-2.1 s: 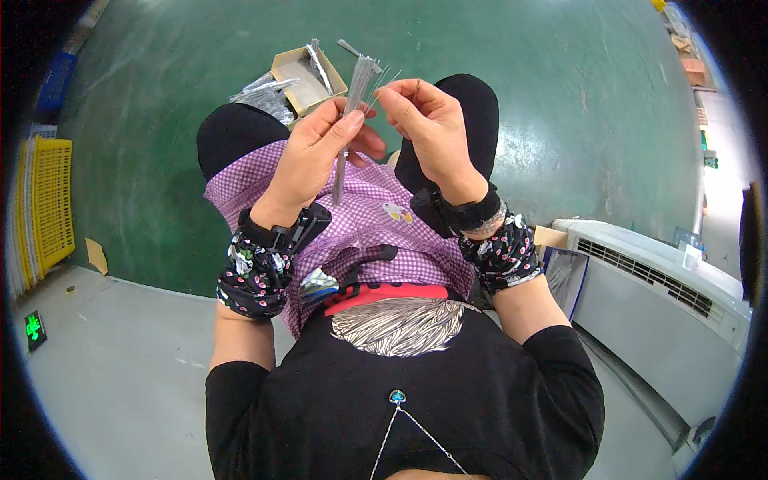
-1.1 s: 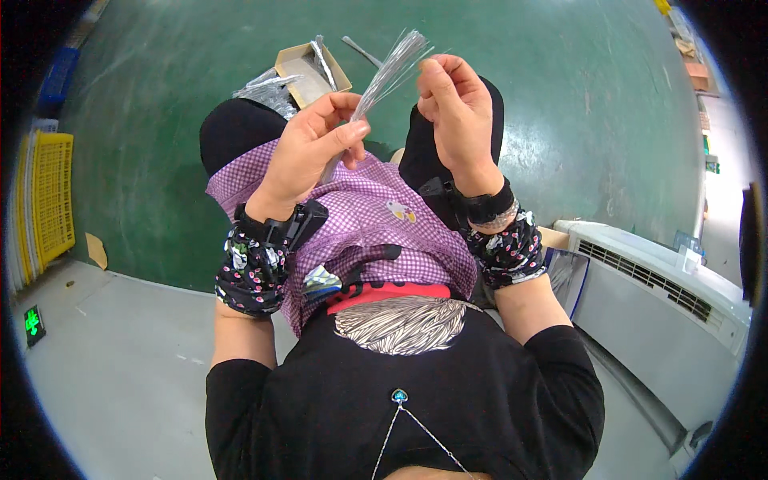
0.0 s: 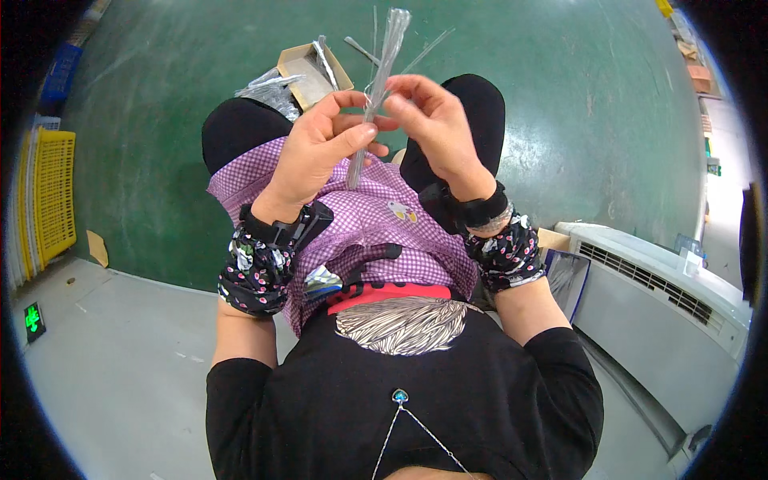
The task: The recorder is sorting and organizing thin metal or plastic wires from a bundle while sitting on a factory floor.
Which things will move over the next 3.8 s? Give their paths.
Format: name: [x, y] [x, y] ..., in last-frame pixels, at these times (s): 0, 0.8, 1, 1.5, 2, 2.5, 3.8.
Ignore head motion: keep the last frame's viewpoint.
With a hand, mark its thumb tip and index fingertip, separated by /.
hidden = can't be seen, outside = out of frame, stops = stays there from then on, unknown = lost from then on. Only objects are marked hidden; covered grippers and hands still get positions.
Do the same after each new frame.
bundle of thin silver wires: [374, 102] [389, 106] [389, 108] [387, 122] [386, 122] [383, 129] [380, 127]
left hand: [369, 124]/[372, 105] [376, 133]/[372, 131] [376, 136]/[373, 134] [374, 143]/[373, 140] [373, 134]/[371, 132] [363, 132]/[374, 140] [363, 132]/[361, 122]
right hand: [388, 99]/[384, 87] [391, 106]/[382, 106] [400, 95]/[394, 95] [395, 107]/[384, 103] [392, 112]/[386, 110] [398, 118]/[381, 115] [396, 113]/[397, 112]

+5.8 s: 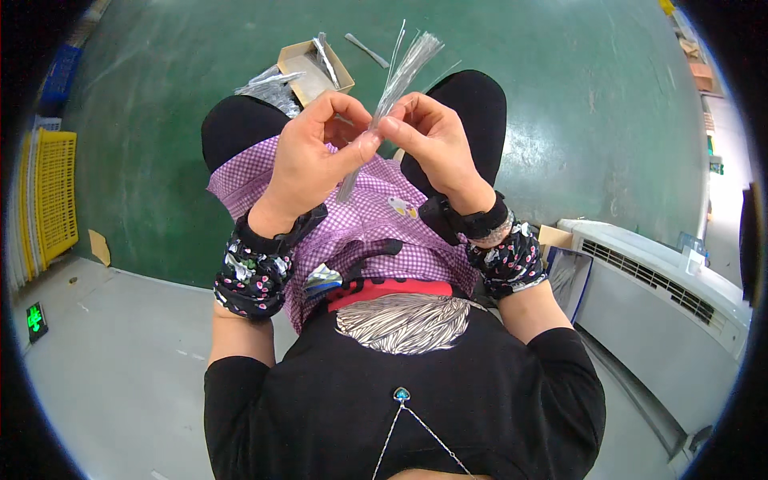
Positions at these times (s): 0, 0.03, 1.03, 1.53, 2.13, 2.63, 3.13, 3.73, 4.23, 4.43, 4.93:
bundle of thin silver wires: [378, 121] [378, 121] [363, 106] [377, 134] [357, 144] [356, 145] [355, 146] [358, 139] [340, 145] [309, 141] [324, 124]
few loose thin wire strands: hidden hidden [412, 91] [415, 105] [436, 88] [430, 132] [422, 123] [411, 112] [439, 99] [445, 84] [422, 125]
left hand: [375, 136]/[364, 120] [376, 137]/[365, 121] [351, 114]/[362, 84] [370, 151]/[382, 143] [349, 158]/[362, 150] [351, 169]/[366, 142] [369, 158]/[370, 154] [376, 141]/[377, 142] [357, 152]/[357, 153] [323, 135]/[330, 132] [325, 100]/[328, 106]
right hand: [382, 125]/[386, 120] [382, 124]/[385, 121] [406, 99]/[398, 96] [446, 70]/[438, 73] [506, 49]/[498, 48] [457, 74]/[453, 57] [409, 94]/[401, 93] [425, 74]/[417, 82] [486, 42]/[473, 42] [487, 40]/[476, 37] [423, 67]/[411, 63]

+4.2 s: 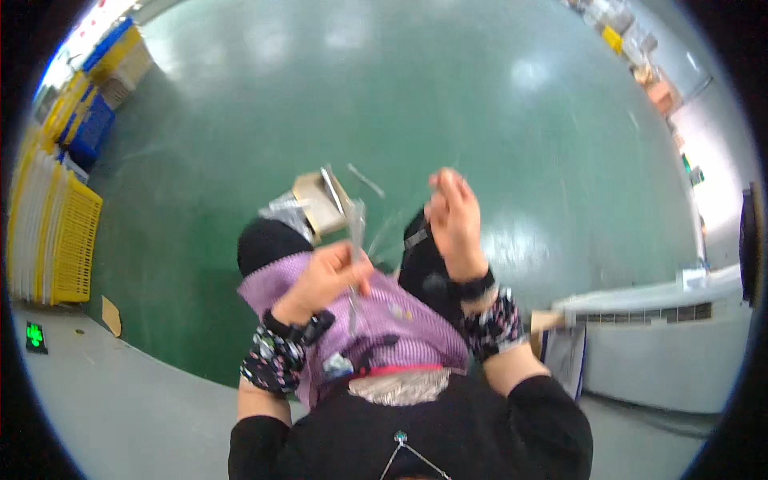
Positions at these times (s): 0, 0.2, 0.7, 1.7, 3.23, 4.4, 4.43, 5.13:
bundle of thin silver wires: [355, 262] [334, 259] [345, 246] [349, 226] [348, 227] [291, 203] [288, 203] [356, 266]
few loose thin wire strands: [421, 224] [424, 213] [410, 244] [382, 231] [379, 237] [364, 227] [364, 227] [380, 229]
left hand: [367, 267]/[367, 268] [343, 255]/[347, 253] [345, 229]/[347, 234] [378, 222]/[379, 231] [374, 231]/[373, 235] [313, 186]/[316, 188] [306, 184]/[310, 185] [387, 253]/[400, 243]
right hand: [449, 176]/[441, 178] [448, 175]/[442, 174] [408, 204]/[400, 201] [384, 233]/[375, 241] [382, 240]/[374, 251] [386, 243]/[378, 255] [386, 244]/[378, 254] [394, 230]/[381, 250]

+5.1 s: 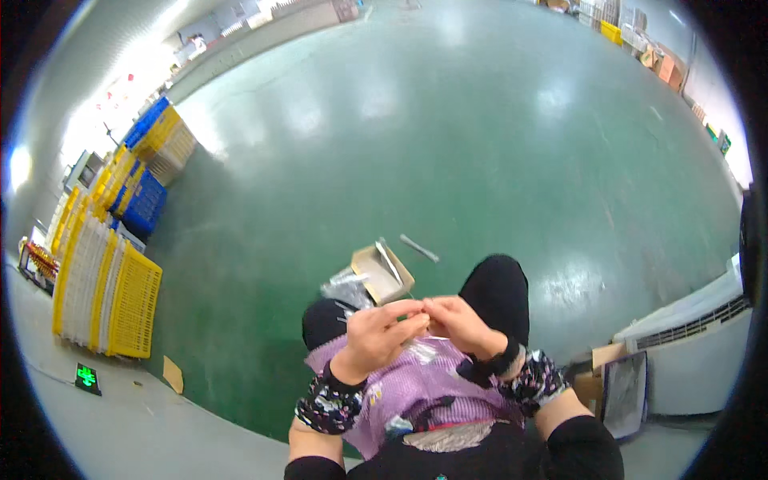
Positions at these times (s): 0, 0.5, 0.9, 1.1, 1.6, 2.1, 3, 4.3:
bundle of thin silver wires: [390, 340] [419, 374] [377, 309] [379, 308] [382, 309] [361, 304] [356, 282] [373, 289]
few loose thin wire strands: [413, 303] [423, 303] [415, 312] [417, 312] [418, 316] [409, 310] [401, 274] [410, 286]
left hand: [416, 325]/[424, 317] [443, 369]/[450, 362] [405, 300]/[408, 298] [408, 299]/[410, 295] [410, 299]/[410, 295] [380, 288]/[385, 292] [370, 263]/[376, 270] [383, 272]/[387, 277]
right hand: [425, 302]/[416, 319] [422, 295]/[417, 304] [423, 317]/[419, 321] [424, 316]/[420, 322] [422, 317]/[419, 321] [425, 322]/[422, 326] [421, 289]/[420, 294] [421, 285]/[423, 300]

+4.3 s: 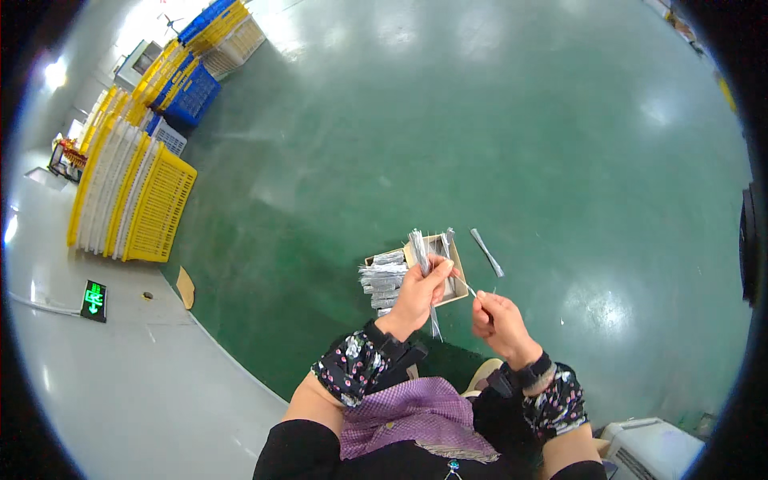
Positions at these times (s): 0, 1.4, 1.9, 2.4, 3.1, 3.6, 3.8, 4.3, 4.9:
bundle of thin silver wires: [427, 280] [425, 252] [429, 260] stops
few loose thin wire strands: [470, 290] [473, 268] [469, 279] [477, 283] [472, 283] stops
left hand: [445, 264]/[447, 270] [449, 236]/[450, 237] [453, 246]/[454, 252] [445, 248]/[447, 256] [446, 247]/[448, 254] [445, 247]/[448, 255] [446, 246]/[448, 255] [446, 251]/[449, 259] [451, 250]/[452, 258]
right hand: [482, 292]/[479, 311] [483, 284]/[490, 291] [478, 298]/[483, 298] [494, 293]/[486, 306] [483, 305]/[488, 305] [489, 300]/[484, 305] [484, 311]/[486, 307] [486, 316]/[489, 314] [488, 305]/[488, 304]

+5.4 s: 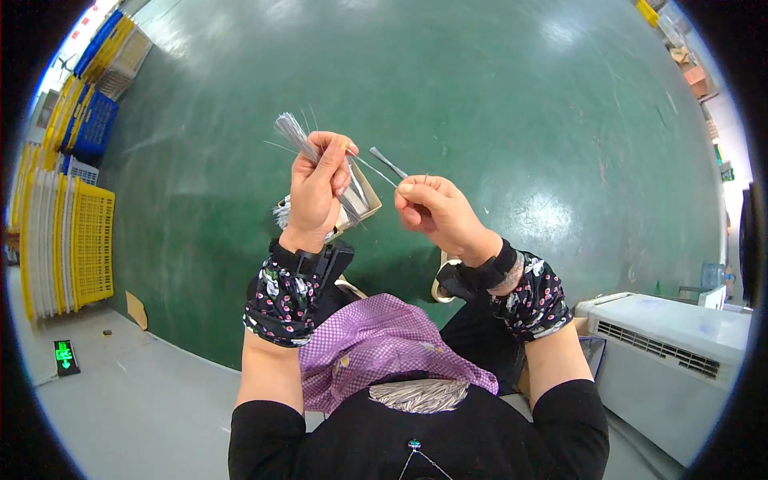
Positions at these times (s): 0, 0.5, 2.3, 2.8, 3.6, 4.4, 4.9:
bundle of thin silver wires: [319, 164] [328, 161] [376, 189] [365, 187] [361, 182] [367, 184] [367, 174]
few loose thin wire strands: [380, 175] [380, 177] [430, 160] [461, 129] [452, 143] [445, 150] [457, 143]
left hand: [334, 141]/[341, 146] [351, 145]/[354, 152] [397, 176]/[406, 186] [384, 175]/[392, 194] [379, 167]/[388, 184] [387, 169]/[398, 187] [378, 163]/[383, 162]
right hand: [403, 188]/[399, 206] [391, 192]/[385, 203] [416, 153]/[408, 154] [464, 121]/[455, 123] [430, 137]/[427, 135] [421, 144]/[420, 145] [439, 132]/[435, 135]

